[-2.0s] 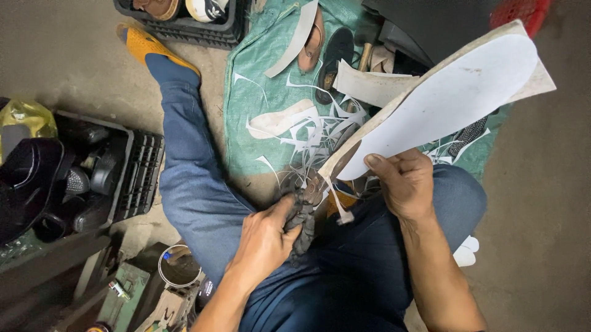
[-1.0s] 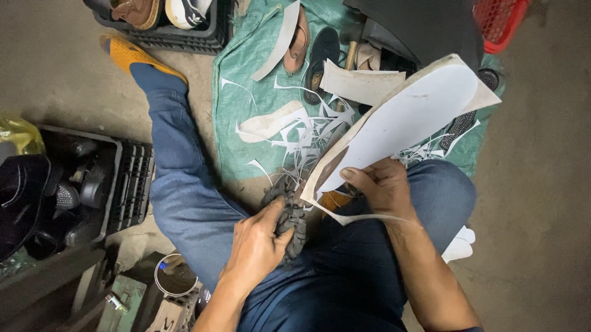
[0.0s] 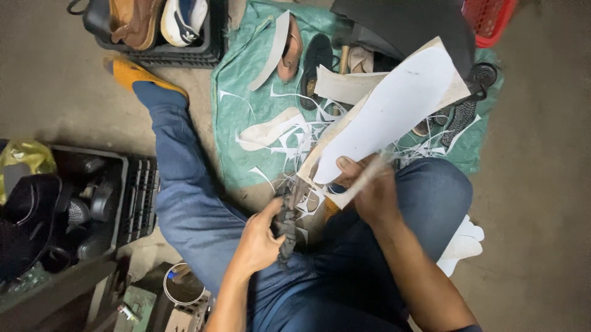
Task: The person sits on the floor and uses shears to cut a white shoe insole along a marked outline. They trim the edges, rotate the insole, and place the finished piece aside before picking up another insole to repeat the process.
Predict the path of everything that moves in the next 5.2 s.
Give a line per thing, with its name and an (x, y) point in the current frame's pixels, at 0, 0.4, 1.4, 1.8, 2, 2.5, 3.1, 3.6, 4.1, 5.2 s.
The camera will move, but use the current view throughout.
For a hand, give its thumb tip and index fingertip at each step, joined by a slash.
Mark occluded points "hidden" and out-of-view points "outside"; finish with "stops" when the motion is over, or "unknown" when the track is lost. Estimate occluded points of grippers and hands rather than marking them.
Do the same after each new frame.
large shears with cloth-wrapped handles: (292, 203) (294, 196) (256, 201) (254, 199) (253, 195) (252, 194) (272, 211) (283, 218) (292, 206) (295, 207)
white insole template: (388, 113) (380, 127) (340, 142) (338, 144) (335, 145) (342, 146) (387, 127) (378, 131) (358, 148) (349, 154)
beige insole piece: (380, 107) (372, 120) (339, 140) (336, 142) (335, 145) (340, 144) (384, 125) (375, 129) (352, 145) (343, 151)
left hand: (285, 234)/(287, 203) (291, 226)/(286, 190) (289, 200)/(277, 198) (286, 201)/(273, 197) (284, 201)/(275, 197) (287, 205)/(275, 196) (261, 243)/(261, 218) (271, 249)/(269, 219) (289, 242)/(278, 203) (287, 237)/(283, 205)
right hand: (339, 165)/(336, 167) (332, 166)/(338, 182) (329, 157)/(336, 143) (343, 155)/(350, 138) (335, 148)/(342, 132) (352, 152)/(349, 142) (394, 132)/(392, 120) (384, 137)/(384, 126) (357, 162)/(360, 146) (350, 165)/(348, 151)

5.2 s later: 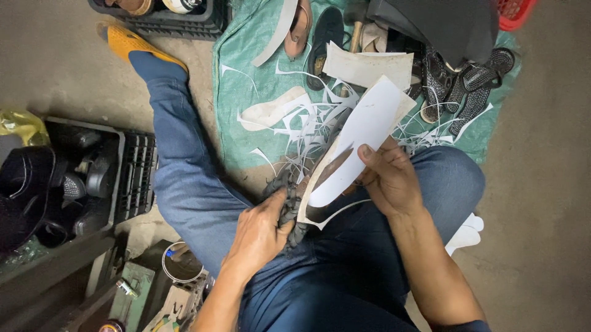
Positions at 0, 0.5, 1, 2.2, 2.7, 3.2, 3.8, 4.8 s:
large shears with cloth-wrapped handles: (299, 191) (298, 190) (301, 187) (301, 187) (303, 186) (307, 185) (309, 182) (311, 180)
beige insole piece: (355, 135) (353, 139) (357, 141) (361, 145) (368, 144) (369, 139) (362, 142) (358, 145)
right hand: (361, 149)/(360, 135) (358, 157)/(360, 148) (358, 155)/(361, 142) (355, 157)/(350, 149) (358, 160)/(355, 150) (356, 163)/(358, 146) (351, 163)/(344, 144) (346, 164)/(342, 144)

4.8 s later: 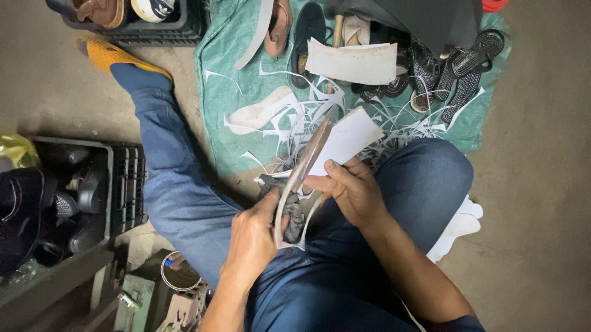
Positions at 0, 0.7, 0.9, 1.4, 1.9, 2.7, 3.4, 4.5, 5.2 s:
large shears with cloth-wrapped handles: (295, 183) (273, 187) (268, 185) (266, 184) (263, 186) (259, 198) (261, 150) (260, 115) (288, 145)
white insole template: (340, 146) (309, 171) (308, 175) (308, 175) (305, 173) (313, 169) (298, 167) (370, 77) (393, 71)
beige insole piece: (340, 144) (309, 166) (308, 171) (309, 171) (306, 169) (314, 165) (294, 155) (364, 74) (383, 66)
left hand: (284, 217)/(277, 185) (272, 220)/(258, 186) (271, 216)/(256, 180) (258, 211)/(253, 182) (260, 217)/(251, 188) (246, 231)/(239, 200) (267, 178)/(252, 176) (292, 125)/(284, 124) (292, 182)/(277, 149)
right hand: (329, 164)/(324, 143) (312, 177)/(310, 173) (314, 185)/(310, 181) (315, 185)/(312, 184) (313, 179)/(310, 178) (329, 171)/(328, 176) (300, 165)/(303, 151) (326, 106)/(319, 109) (355, 100)/(351, 92)

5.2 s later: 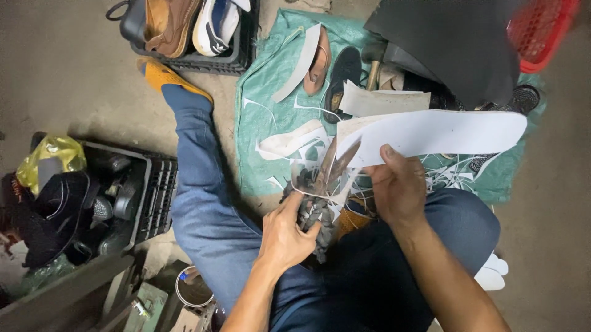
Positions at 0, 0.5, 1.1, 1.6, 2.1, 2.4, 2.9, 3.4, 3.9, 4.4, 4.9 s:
large shears with cloth-wrapped handles: (319, 187) (279, 202) (302, 196) (321, 184) (322, 180) (321, 185) (314, 193) (310, 196) (306, 198) (303, 201) (285, 208)
white insole template: (429, 133) (454, 126) (449, 133) (433, 134) (434, 133) (443, 133) (449, 133) (440, 135) (424, 139) (403, 147) (412, 123)
beige insole piece: (420, 127) (445, 120) (440, 127) (426, 130) (430, 131) (438, 131) (444, 130) (435, 132) (419, 137) (400, 145) hidden
left hand: (319, 223)/(308, 189) (272, 237)/(261, 227) (296, 232)/(291, 196) (321, 218)/(306, 176) (321, 214)/(308, 179) (315, 214)/(307, 183) (305, 225)/(298, 192) (301, 226)/(296, 196) (298, 230)/(294, 202) (299, 233)/(290, 203) (301, 242)/(296, 230)
right hand: (390, 155)/(386, 146) (404, 150)/(396, 153) (395, 153)/(382, 165) (384, 162)/(374, 154) (387, 162)/(381, 154) (385, 163)/(379, 156) (382, 167)/(374, 166) (375, 172)/(368, 179) (361, 168)/(360, 192) (354, 184)/(346, 201) (370, 154)/(360, 156)

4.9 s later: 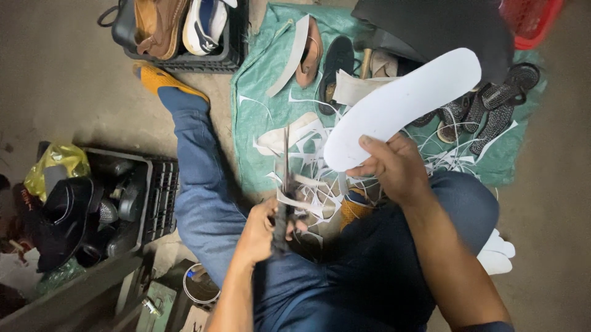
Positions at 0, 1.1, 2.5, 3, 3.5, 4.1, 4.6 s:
large shears with cloth-wrapped handles: (284, 198) (224, 295) (216, 158) (175, 167) (227, 172) (160, 163) (114, 177)
white insole template: (402, 104) (394, 134) (259, 156) (220, 170) (235, 177) (222, 172) (183, 172)
beige insole piece: hidden hidden (309, 140) (435, 118) (544, 280) (471, 278) hidden
left hand: (301, 231)/(295, 219) (222, 286)/(213, 261) (253, 159)/(238, 153) (199, 168)/(189, 164) (290, 167)/(283, 158) (202, 171)/(188, 169) (165, 179)/(150, 175)
right hand: (361, 138)/(353, 142) (353, 190)/(353, 178) (322, 144)/(299, 139) (441, 130)/(387, 108) (549, 295)/(515, 268) (509, 175)/(508, 169) (317, 117)/(315, 108)

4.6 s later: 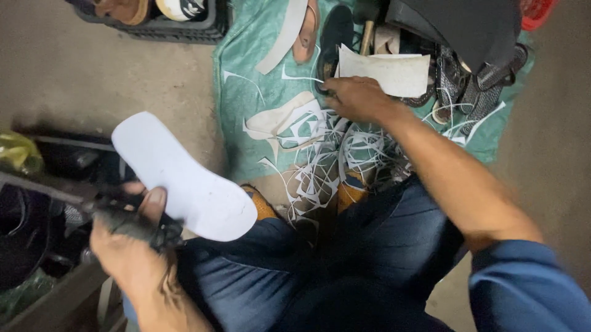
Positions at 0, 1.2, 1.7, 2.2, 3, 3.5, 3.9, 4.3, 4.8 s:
large shears with cloth-wrapped handles: (97, 203) (101, 198) (73, 210) (131, 185) (306, 167) (304, 181) stops
white insole template: (182, 180) (198, 174) (184, 160) (200, 111) (301, 85) (277, 83) (274, 39) (287, 24) (317, 6)
stained beige rectangular sheet: (383, 73) (295, 50) (297, 54) (299, 59) (351, 9) (328, 13) (277, 17) (287, 7) outside
left hand: (161, 191)/(140, 188) (167, 176)/(151, 179) (146, 176)/(129, 172) (195, 140)/(174, 149) (301, 173)/(293, 167) (243, 139)/(243, 117) (250, 160)/(240, 105) (303, 143)/(252, 94) (310, 115)/(265, 71)
right hand: (326, 100)/(321, 88) (326, 61)/(323, 61) (311, 81)/(305, 90) (283, 105)/(279, 95) (383, 35)/(363, 10) (363, 24)/(344, 8) (305, 47)/(277, 24) (317, 43)/(289, 31) (338, 38)/(306, 9)

